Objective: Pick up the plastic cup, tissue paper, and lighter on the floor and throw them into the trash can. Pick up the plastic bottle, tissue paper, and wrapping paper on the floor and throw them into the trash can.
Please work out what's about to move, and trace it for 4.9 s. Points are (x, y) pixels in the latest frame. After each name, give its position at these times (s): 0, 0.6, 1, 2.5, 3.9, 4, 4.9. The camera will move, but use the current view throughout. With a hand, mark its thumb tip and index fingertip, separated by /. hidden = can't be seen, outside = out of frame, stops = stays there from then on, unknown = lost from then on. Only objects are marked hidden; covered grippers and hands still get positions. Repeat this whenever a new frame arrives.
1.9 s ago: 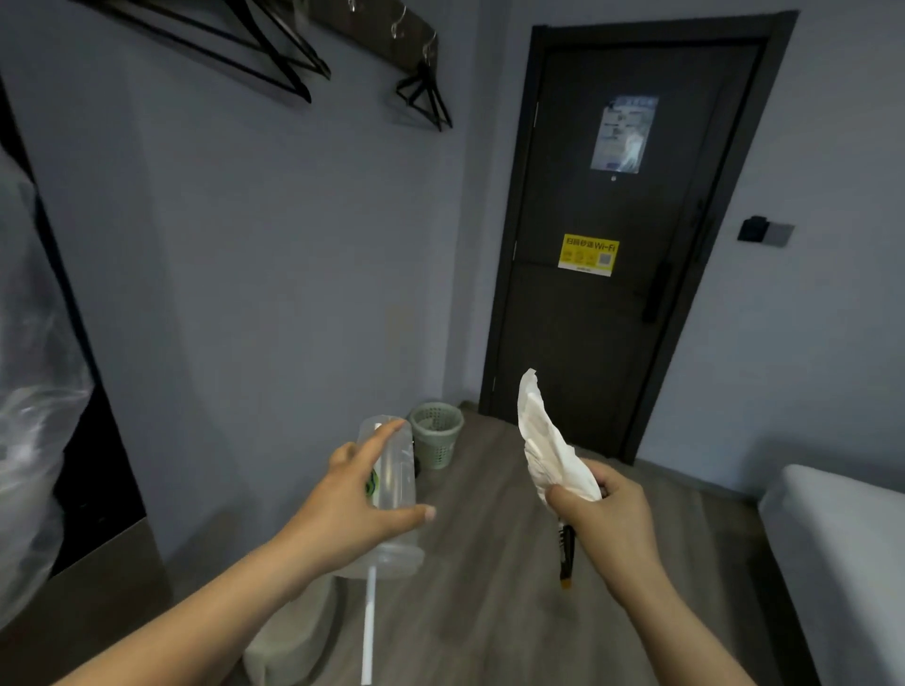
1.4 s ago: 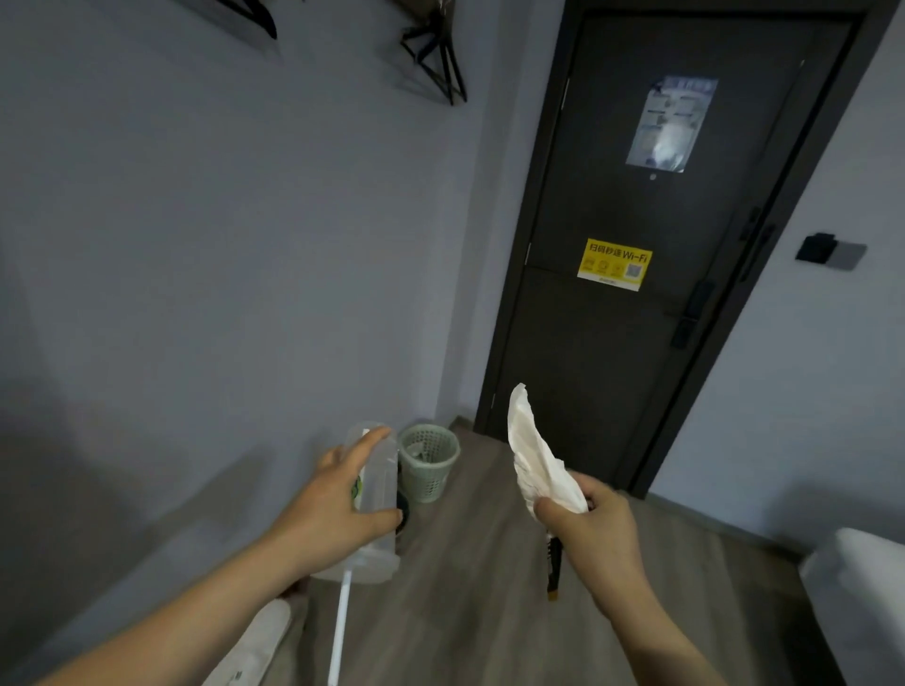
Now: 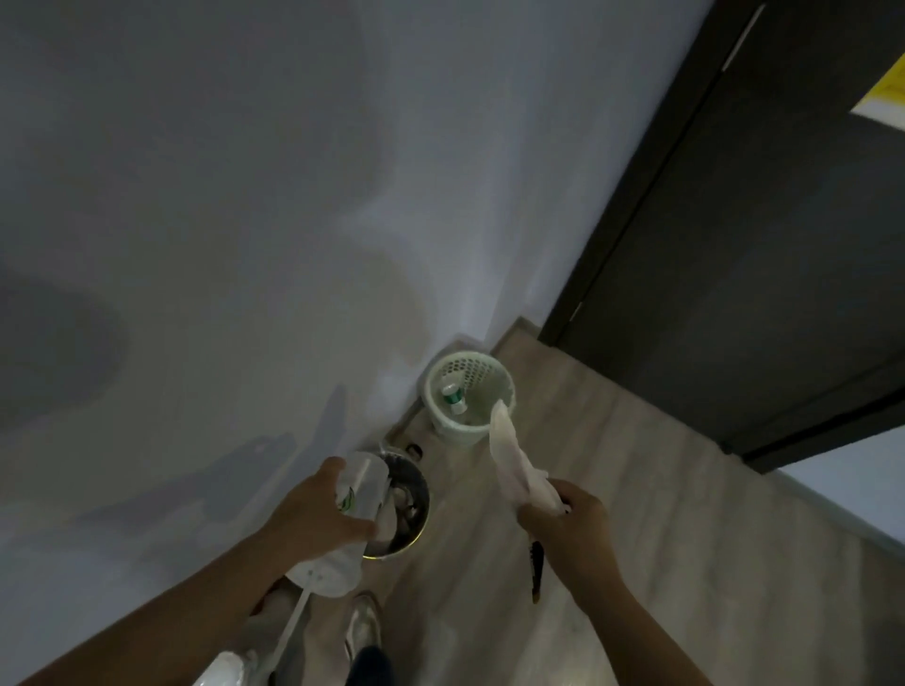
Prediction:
clear plastic cup with straw: (349, 521) (389, 472) (400, 489) (397, 502) hidden hidden hidden
white tissue with thin black item: (520, 471) (472, 426) (468, 445) (370, 476) hidden hidden hidden
left hand: (380, 524)/(347, 458) (406, 481)/(379, 449) (415, 494)/(388, 473) (344, 512)/(337, 512) (165, 275)/(111, 214) outside unknown
right hand: (517, 511)/(521, 494) (471, 449)/(471, 443) (468, 464)/(468, 457) (379, 483)/(387, 476) (279, 208)/(225, 165) (144, 200)/(52, 139) unknown

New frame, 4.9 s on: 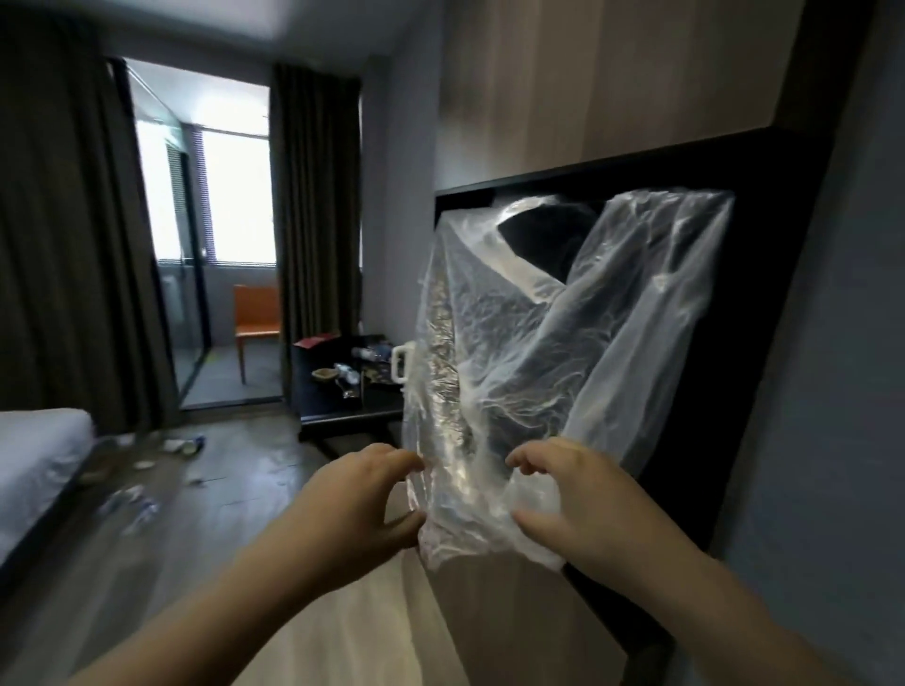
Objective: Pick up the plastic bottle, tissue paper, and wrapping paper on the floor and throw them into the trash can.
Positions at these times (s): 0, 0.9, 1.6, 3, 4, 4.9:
left hand: (438, 508)/(444, 459) (198, 407)/(192, 387) (93, 392)/(92, 382) (128, 348)/(129, 347) (196, 406)/(196, 408) (233, 471)/(237, 469)
right hand: (505, 503)/(497, 454) (251, 388)/(243, 369) (149, 377)/(147, 368) (177, 339)/(181, 336) (235, 407)/(239, 407) (275, 478)/(281, 478)

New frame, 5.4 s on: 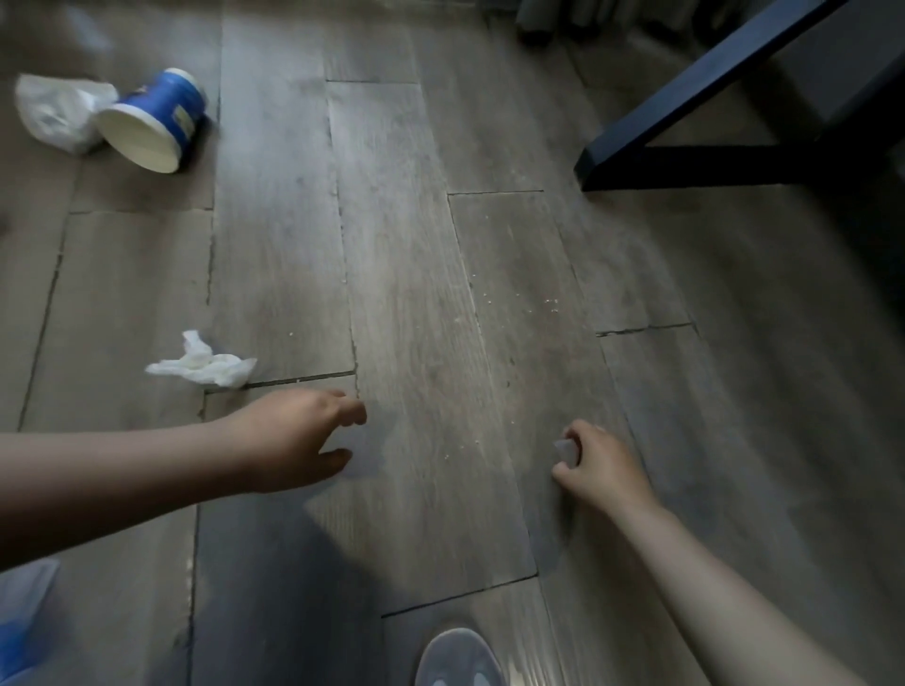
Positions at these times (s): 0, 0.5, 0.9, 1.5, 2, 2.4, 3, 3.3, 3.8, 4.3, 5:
clear bottle with blue label: (14, 644) (14, 644) (14, 644) outside outside outside outside outside outside outside outside
twisted white tissue: (202, 365) (202, 365) (202, 365) (166, 409) (122, 448) outside outside outside outside outside (22, 650)
folded white tissue: outside outside outside outside outside outside outside outside (26, 452) (114, 505) (114, 505)
small translucent packet: (566, 451) (301, 385) hidden hidden hidden (168, 451) stops
left hand: (361, 444)/(376, 409) (158, 459)/(168, 426) (35, 489)/(44, 451) outside outside outside outside outside outside outside outside
right hand: (557, 462)/(563, 445) (298, 398)/(300, 404) (194, 373)/(190, 318) (170, 434)/(140, 400) (122, 474)/(98, 441) outside (8, 449)/outside outside (40, 452)/(57, 447) outside (30, 684)/outside

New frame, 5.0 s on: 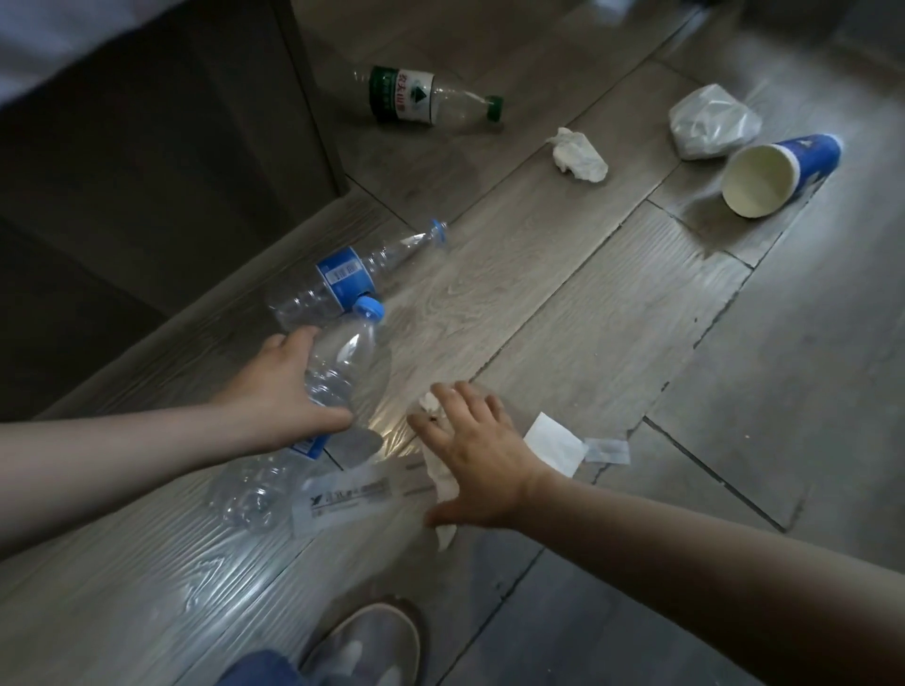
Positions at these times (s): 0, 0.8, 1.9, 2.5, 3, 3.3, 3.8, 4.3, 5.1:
clear bottle with blue label: (308, 417) (375, 406) (403, 412) (411, 417) (436, 418) (545, 392) hidden hidden hidden
twisted white tissue: (443, 488) (592, 490) (605, 574) (631, 571) (699, 538) (799, 560) hidden hidden hidden
long printed wrapper: (371, 494) (514, 400) (568, 421) (590, 423) (656, 409) (777, 376) hidden hidden hidden
folded white tissue: (556, 446) (556, 446) (568, 494) (596, 496) (659, 487) (735, 464) hidden hidden hidden
crumpled white tissue: (431, 407) (598, 446) hidden (620, 476) (693, 461) (793, 457) hidden hidden hidden
left hand: (348, 415)/(322, 325) (415, 412)/(391, 320) (441, 418)/(423, 329) (448, 424)/(429, 336) (477, 424)/(452, 334) (594, 387)/(552, 313) unknown
right hand: (425, 510)/(412, 404) (582, 450)/(579, 438) (575, 469)/(588, 444) (604, 469)/(611, 449) (663, 459)/(667, 444) (758, 447)/(763, 427) unknown

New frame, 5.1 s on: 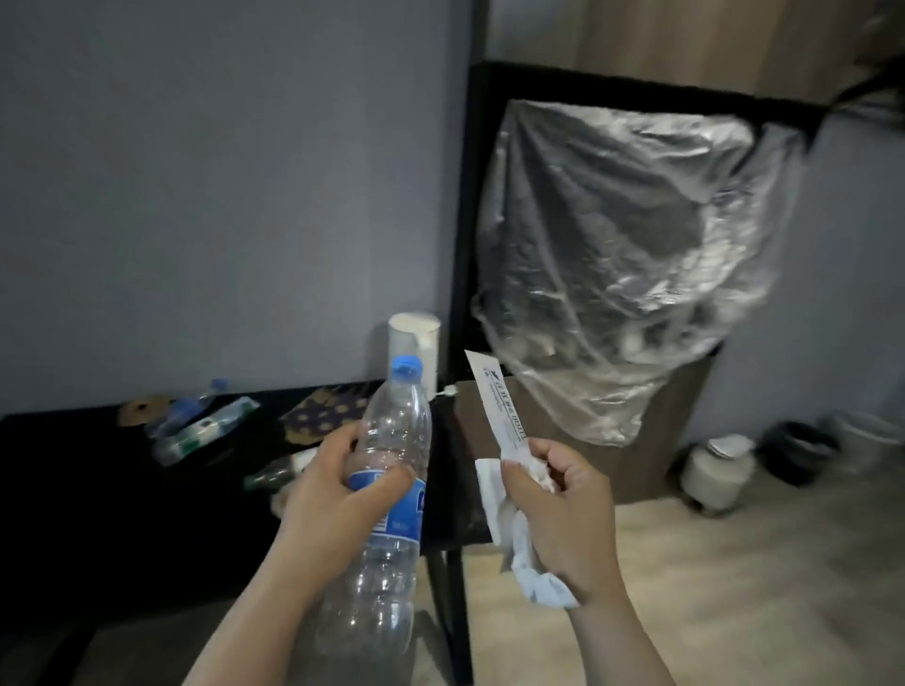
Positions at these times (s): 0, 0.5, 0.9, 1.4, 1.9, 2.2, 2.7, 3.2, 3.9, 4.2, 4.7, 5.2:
clear bottle with blue label: (383, 506) (860, 469) outside (877, 370) outside outside outside outside (871, 346) (850, 366) (837, 393) (849, 389)
twisted white tissue: (539, 573) outside outside outside outside outside outside outside outside (884, 417) (845, 442) (835, 440)
long printed wrapper: (499, 406) outside outside outside outside outside outside outside (888, 386) (853, 417) (822, 439) (822, 441)
folded white tissue: (493, 499) outside outside outside outside outside outside outside outside (876, 404) (836, 427) hidden
crumpled white tissue: (539, 474) outside outside outside outside outside outside outside hidden hidden hidden hidden
left hand: (413, 464)/(389, 425) outside/(885, 406) outside outside/(890, 337) outside outside outside outside (871, 350)/(852, 345) (851, 374)/(832, 369) (837, 401)/(819, 396) (851, 397)/(830, 391)
right hand: (504, 467)/(504, 447) outside outside outside outside outside outside outside outside (870, 398)/(871, 403) (837, 421)/(841, 427) (860, 419)/(857, 421)

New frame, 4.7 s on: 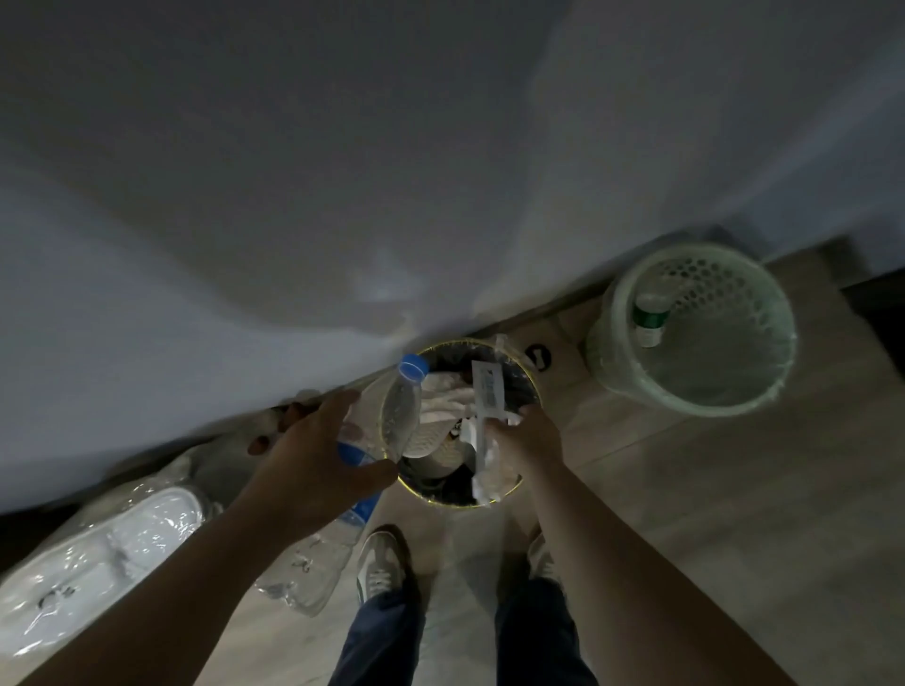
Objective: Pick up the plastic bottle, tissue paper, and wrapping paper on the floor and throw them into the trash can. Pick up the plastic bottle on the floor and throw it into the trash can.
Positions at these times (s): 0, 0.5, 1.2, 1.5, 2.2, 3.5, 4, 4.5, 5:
clear bottle with blue label: (351, 481) (419, 461) (755, 377) (896, 310) hidden hidden hidden hidden hidden
twisted white tissue: (491, 478) (453, 482) (453, 482) (453, 482) (453, 482) hidden hidden hidden hidden
left hand: (394, 468)/(371, 396) (465, 452)/(437, 363) (769, 363)/(735, 289) (818, 393)/(781, 338) unknown
right hand: (488, 418)/(511, 416) (541, 449)/(547, 428) (821, 479)/(815, 455) (891, 488)/(878, 455) unknown

